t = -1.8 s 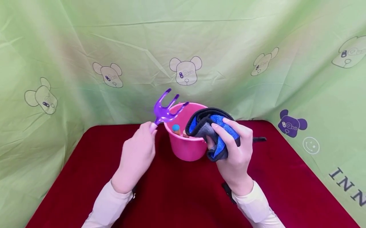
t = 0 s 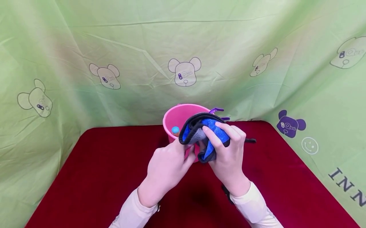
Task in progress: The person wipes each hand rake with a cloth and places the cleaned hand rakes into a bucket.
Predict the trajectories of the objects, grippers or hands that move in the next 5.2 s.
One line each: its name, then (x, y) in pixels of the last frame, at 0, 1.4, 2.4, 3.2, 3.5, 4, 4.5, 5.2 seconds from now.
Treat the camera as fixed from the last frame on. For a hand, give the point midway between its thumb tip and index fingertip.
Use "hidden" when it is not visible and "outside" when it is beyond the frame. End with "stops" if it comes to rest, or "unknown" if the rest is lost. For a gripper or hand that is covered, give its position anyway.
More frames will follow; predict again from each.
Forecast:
purple hand rake: (213, 115) (204, 138) (205, 140) (195, 126) (204, 118) (211, 121) (213, 122) (218, 113)
blue and gray cloth: (205, 134) (217, 127) (219, 128) (223, 137) (206, 147) (195, 143) (196, 142) (209, 135)
right hand: (207, 135) (219, 126) (222, 131) (228, 139) (210, 152) (198, 146) (197, 144) (213, 135)

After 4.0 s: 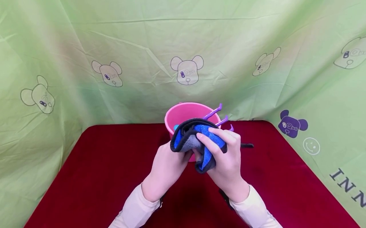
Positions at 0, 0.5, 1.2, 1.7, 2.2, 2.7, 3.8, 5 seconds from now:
purple hand rake: (214, 120) (216, 121) (221, 112) (207, 137) (209, 133) (209, 134) (208, 135) (202, 131)
blue and gray cloth: (198, 141) (198, 141) (212, 134) (226, 128) (235, 124) (241, 120) (245, 116) (251, 120)
left hand: (193, 148) (192, 150) (199, 142) (198, 141) (197, 140) (196, 140) stops
right hand: (201, 145) (200, 143) (216, 134) (228, 127) (237, 121) (243, 116) (247, 114) (255, 116)

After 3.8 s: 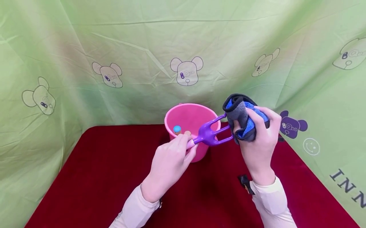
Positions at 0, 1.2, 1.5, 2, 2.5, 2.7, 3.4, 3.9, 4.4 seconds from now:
purple hand rake: (207, 136) (201, 131) (200, 130) (208, 113) (214, 116) (214, 115) (215, 114) (199, 136) (199, 136)
blue and gray cloth: (244, 117) (249, 120) (243, 127) (207, 139) (201, 136) (202, 135) (205, 131) (211, 128) (212, 127)
right hand: (246, 114) (254, 116) (247, 127) (209, 142) (203, 137) (204, 136) (208, 131) (214, 127) (216, 125)

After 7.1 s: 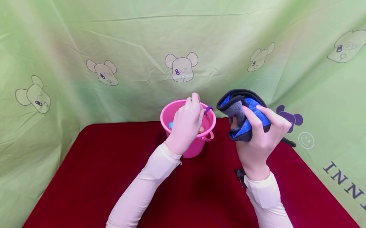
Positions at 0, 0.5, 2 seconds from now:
purple hand rake: (206, 111) (208, 111) (210, 118)
left hand: (203, 106) (209, 100) (215, 122)

